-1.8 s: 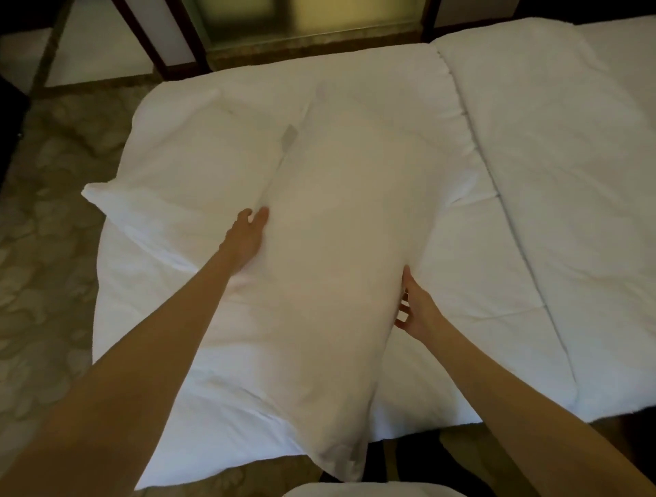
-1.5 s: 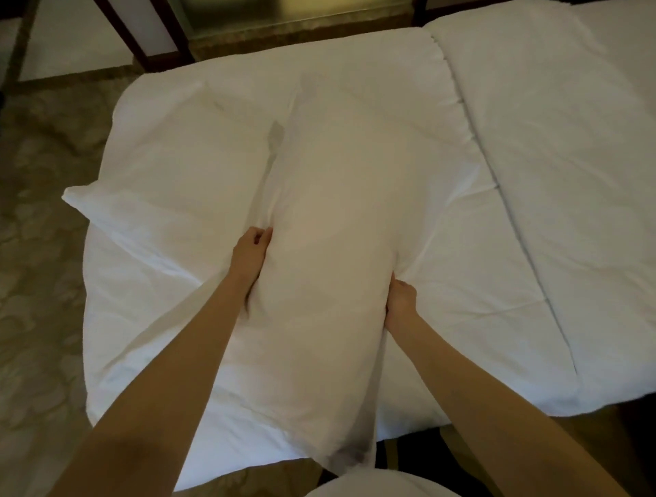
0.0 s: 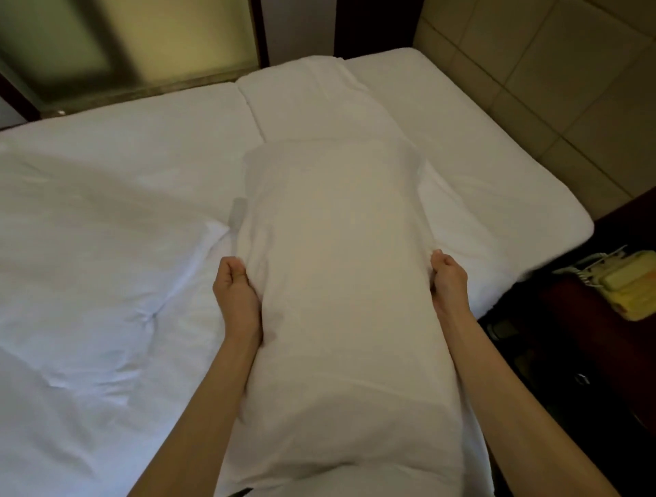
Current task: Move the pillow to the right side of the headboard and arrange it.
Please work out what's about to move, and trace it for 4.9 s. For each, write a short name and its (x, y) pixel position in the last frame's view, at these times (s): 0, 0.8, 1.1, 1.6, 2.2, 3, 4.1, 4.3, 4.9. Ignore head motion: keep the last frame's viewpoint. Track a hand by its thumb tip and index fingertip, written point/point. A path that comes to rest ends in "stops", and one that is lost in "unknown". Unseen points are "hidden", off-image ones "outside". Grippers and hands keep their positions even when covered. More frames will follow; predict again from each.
white pillow: (343, 302) (436, 231) (488, 204) (556, 132) (514, 68) (495, 109) (493, 19) (478, 9) (453, 34)
left hand: (237, 264)/(248, 274) (352, 188)/(358, 194) (410, 170)/(421, 168) (486, 104)/(505, 102) (451, 86)/(457, 87) (447, 78)/(448, 80) (427, 15)/(434, 15) (419, 8)/(424, 9) (427, 44)/(433, 43)
right hand: (433, 253)/(428, 267) (521, 198)/(517, 203) (557, 171)/(561, 177) (617, 83)/(621, 83) outside (517, 77)/(541, 80) outside outside (500, 27)/(507, 28)

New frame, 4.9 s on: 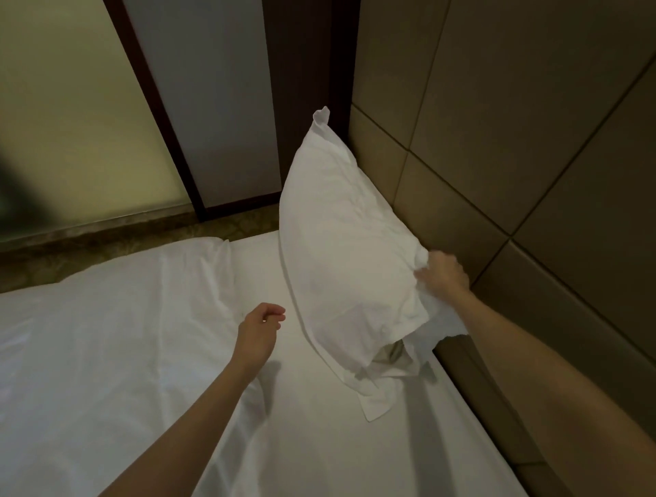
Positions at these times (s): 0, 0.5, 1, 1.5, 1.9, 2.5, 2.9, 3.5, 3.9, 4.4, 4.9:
white pillow: (348, 261) (366, 259) (362, 270) (296, 280) (253, 310) (264, 290) (265, 259) (288, 324) (282, 320) (277, 314) (257, 297)
left hand: (272, 317)/(285, 312) (308, 324)/(323, 321) (317, 328)/(334, 326) (142, 358)/(164, 344) (190, 363)/(190, 349) (213, 381)/(204, 374) (216, 328)/(211, 321) (204, 344)/(206, 346) (281, 317)/(244, 322) (247, 343)/(237, 355) (224, 362)/(217, 376)
right hand: (415, 270)/(429, 267) (452, 265)/(465, 278) (445, 303)/(453, 304) (293, 391)/(294, 382) (346, 341)/(364, 317) (328, 350)/(323, 342) (354, 209)/(359, 201) (383, 385)/(381, 386) (350, 474)/(343, 481) (320, 372)/(343, 379) (285, 320)/(304, 317)

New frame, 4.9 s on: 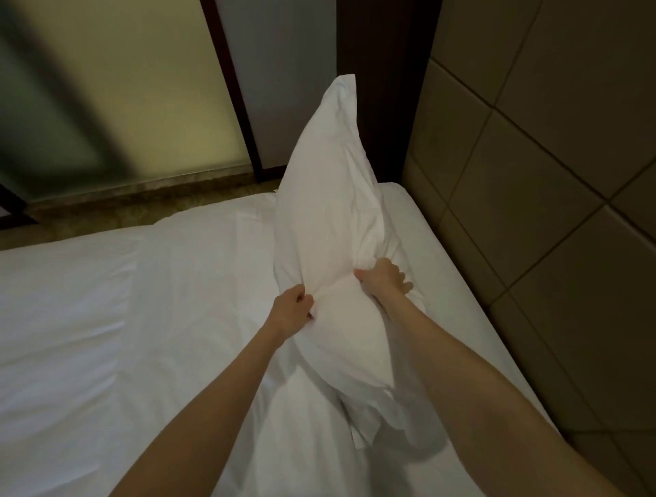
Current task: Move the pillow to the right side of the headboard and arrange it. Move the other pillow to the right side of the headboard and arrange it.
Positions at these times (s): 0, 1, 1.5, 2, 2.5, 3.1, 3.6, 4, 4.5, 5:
white pillow: (333, 246) (442, 194) (413, 234) (422, 220) (423, 234) (414, 228) stops
left hand: (306, 297)/(302, 307) (422, 222)/(428, 204) (415, 280)/(401, 267) (430, 241)/(435, 242) (439, 281)/(443, 290) (441, 331)/(448, 340) outside outside outside outside
right hand: (357, 269)/(373, 269) (505, 121)/(512, 116) (466, 276)/(507, 270) (530, 202)/(534, 214) (551, 264)/(559, 269) (605, 334)/(597, 329) (585, 484)/outside outside outside outside

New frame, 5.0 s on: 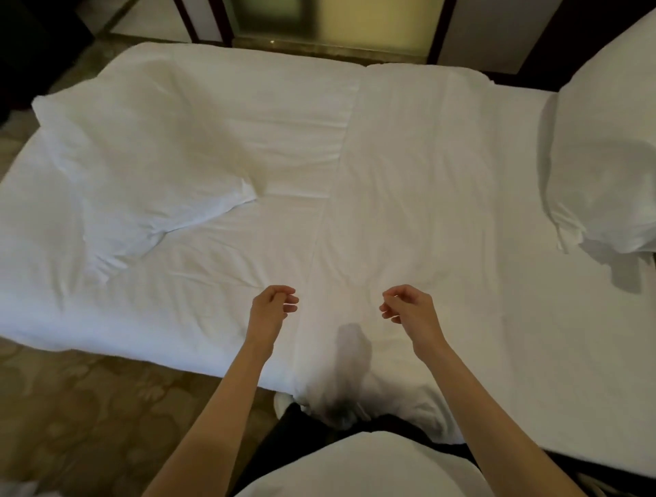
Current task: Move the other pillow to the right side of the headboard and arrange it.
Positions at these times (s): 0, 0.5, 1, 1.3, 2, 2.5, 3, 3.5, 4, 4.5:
white pillow: (138, 164) (138, 164) (138, 164) (138, 164) (137, 156) (140, 201) (152, 214) (161, 215) (162, 224) (165, 273)
left hand: (280, 299)/(296, 294) (158, 270)/(172, 265) (72, 227)/(84, 230) (82, 197)/(74, 210) (109, 190)/(107, 206) (105, 253)/(96, 267) (93, 227)/(93, 252) (98, 191)/(96, 211) (88, 214)/(92, 221) (99, 239)/(107, 236)
right hand: (387, 301)/(384, 300) (250, 256)/(245, 253) (180, 201)/(177, 197) (186, 172)/(200, 165) (217, 178)/(221, 177) (224, 244)/(227, 244) (200, 210)/(216, 196) (183, 179)/(203, 184) (203, 180)/(205, 196) (233, 240)/(222, 257)

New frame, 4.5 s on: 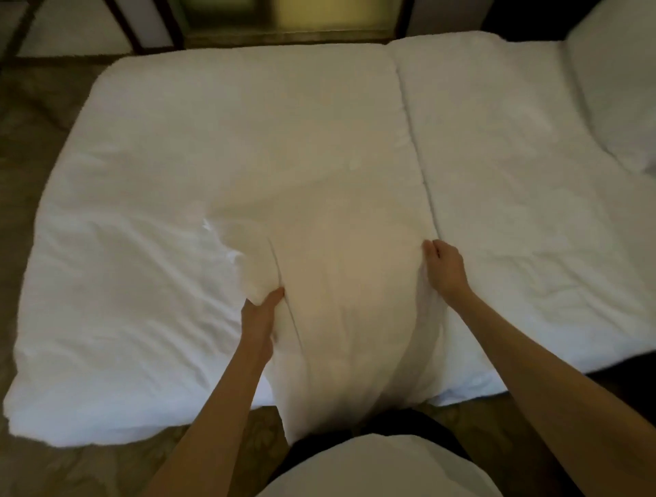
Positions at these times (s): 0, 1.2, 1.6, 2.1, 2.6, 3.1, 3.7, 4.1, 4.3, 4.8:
white pillow: (348, 302) (619, 247) outside outside (655, 249) outside outside outside outside outside
left hand: (283, 288)/(271, 284) outside/(640, 165) outside outside outside outside outside outside outside outside
right hand: (429, 243)/(430, 264) outside outside outside outside outside outside outside outside outside

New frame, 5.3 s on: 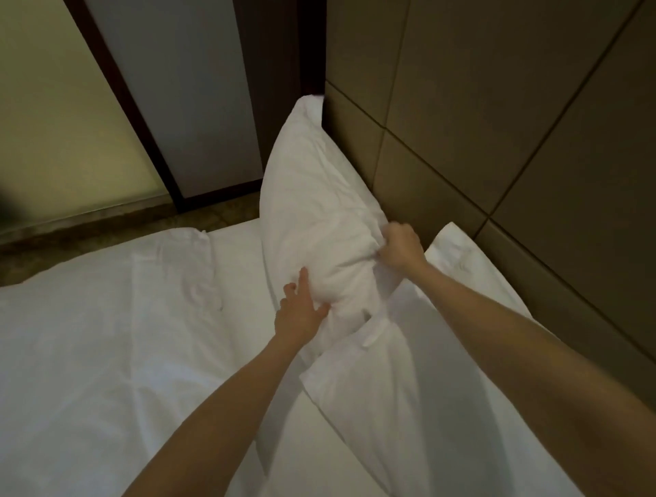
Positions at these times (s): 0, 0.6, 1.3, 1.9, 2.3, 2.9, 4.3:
white pillow: (320, 220) (336, 230) (355, 231) (353, 250) (350, 249) (357, 246) outside
white pillow: (446, 395) (446, 395) (446, 395) (446, 395) (446, 395) (446, 395) (514, 444)
left hand: (331, 300)/(301, 266) (347, 301)/(329, 275) (329, 300)/(331, 306) (323, 313)/(323, 319) (312, 307)/(311, 300) (379, 339)/(379, 327) outside
right hand: (384, 247)/(383, 250) (427, 256)/(446, 252) (447, 231)/(449, 236) (471, 253)/(478, 261) (473, 257)/(485, 273) (493, 303)/(499, 306) outside

